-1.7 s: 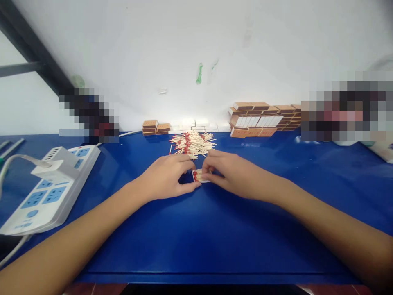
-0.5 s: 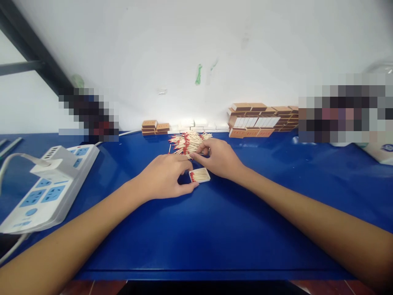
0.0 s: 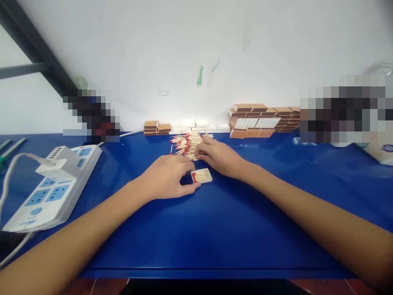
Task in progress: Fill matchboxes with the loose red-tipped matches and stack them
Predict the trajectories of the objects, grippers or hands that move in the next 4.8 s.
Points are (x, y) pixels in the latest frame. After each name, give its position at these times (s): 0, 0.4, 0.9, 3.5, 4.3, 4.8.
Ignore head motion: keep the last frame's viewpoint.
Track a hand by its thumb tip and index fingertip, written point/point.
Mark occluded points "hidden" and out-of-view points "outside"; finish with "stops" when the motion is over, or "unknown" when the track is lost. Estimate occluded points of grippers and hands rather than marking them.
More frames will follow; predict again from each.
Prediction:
few red-tipped matches: hidden hidden hidden hidden (203, 160) (199, 171)
left hand: (198, 184)/(190, 178) (197, 181)/(187, 177) (197, 182)/(190, 176) (183, 235)/(185, 218) (196, 185)/(191, 177) (196, 183)/(193, 172)
right hand: (199, 155)/(197, 157) (202, 167)/(203, 169) (201, 155)/(205, 156) (210, 153)/(211, 156) (207, 159)/(214, 162) (203, 173)/(204, 174)

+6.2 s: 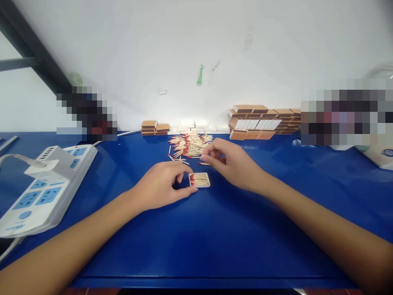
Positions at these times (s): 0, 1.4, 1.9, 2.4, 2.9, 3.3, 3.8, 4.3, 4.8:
right hand: (202, 160)/(204, 162) (204, 160)/(206, 164) (204, 168)/(207, 168) (194, 185)/(197, 188) (198, 176)/(201, 179) (201, 175)/(203, 177) (243, 135)/(245, 134) (241, 136)/(243, 135) (243, 134)/(242, 132)

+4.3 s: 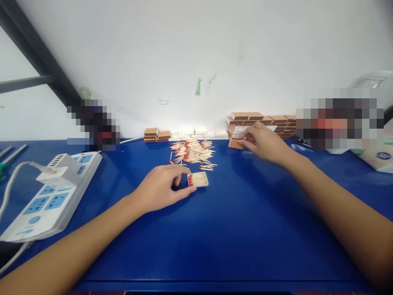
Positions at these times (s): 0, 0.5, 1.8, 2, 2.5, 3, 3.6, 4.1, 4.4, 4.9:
white matchbox tray: (198, 179) (199, 182) (197, 168) (193, 163) (192, 164) (190, 164) hidden hidden hidden hidden
brown matchbox sleeve: (236, 143) (237, 140) (219, 146) (214, 147) (209, 158) (206, 162) (193, 177) (161, 130) stops
left hand: (195, 188)/(192, 178) (195, 190)/(192, 179) (193, 179)/(190, 167) (191, 173)/(186, 159) (191, 174)/(186, 157) (192, 175)/(185, 157) (199, 196)/(194, 171) (162, 133)/(160, 129) (167, 135)/(168, 126) (180, 135)/(183, 130)

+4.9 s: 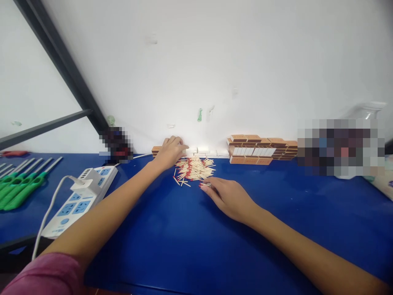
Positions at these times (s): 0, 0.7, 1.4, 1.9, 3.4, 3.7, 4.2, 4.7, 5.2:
white matchbox tray: (186, 151) (195, 182) (197, 201) (198, 202) (198, 202) (198, 203) (198, 202) (197, 197) (195, 197)
few red-tipped matches: hidden (207, 184) (206, 188) (199, 202) hidden hidden hidden hidden hidden
red-tipped match: hidden hidden hidden hidden (205, 183) (207, 183) (203, 189) (194, 190) (195, 194)
left hand: (184, 154)/(187, 150) (190, 187)/(190, 188) (192, 208)/(196, 186) (193, 208)/(197, 185) (194, 209)/(199, 187) (195, 209)/(199, 187) (194, 209)/(197, 186) (193, 204)/(193, 179) (192, 204)/(192, 179)
right hand: (203, 187)/(204, 189) (207, 187)/(211, 186) (209, 187)/(213, 190) (205, 195)/(206, 197) (205, 189)/(208, 192) (209, 185)/(209, 185) (205, 188)/(200, 186) (197, 184)/(199, 187) (199, 193)/(201, 196)

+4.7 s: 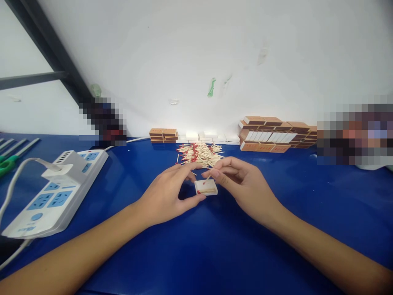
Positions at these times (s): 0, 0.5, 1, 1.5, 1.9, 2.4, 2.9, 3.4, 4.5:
bunch of red-tipped matches: hidden hidden hidden (201, 163) (204, 171) (205, 189) (205, 190) (205, 190) hidden
left hand: (202, 196)/(203, 165) (201, 195)/(201, 165) (201, 200)/(201, 179) (201, 199)/(203, 173) (200, 197)/(200, 163) (202, 199)/(203, 165) (202, 199)/(205, 165) (202, 200)/(205, 166) (206, 203)/(211, 170)
right hand: (211, 172)/(212, 175) (209, 182)/(211, 186) (201, 164)/(205, 163) (203, 162)/(208, 163) (208, 173)/(214, 175) (212, 190)/(215, 192) (212, 189)/(215, 192) (213, 188)/(223, 194) (206, 194)/(210, 199)

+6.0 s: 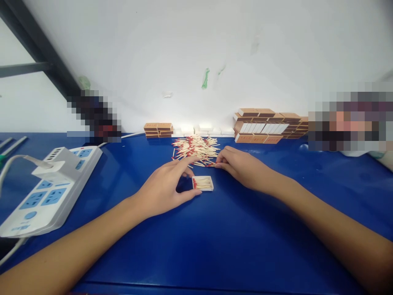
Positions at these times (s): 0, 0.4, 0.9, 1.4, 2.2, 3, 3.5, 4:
bunch of red-tipped matches: (212, 165) (212, 166) (201, 181) (201, 183) (200, 183) (202, 181) (201, 184) (200, 184)
right hand: (217, 163)/(220, 167) (218, 164)/(221, 168) (211, 179)/(211, 182) (211, 181)/(213, 185) (204, 181)/(209, 186) (209, 175)/(214, 176) (208, 182)/(215, 187) (209, 185)/(215, 190)

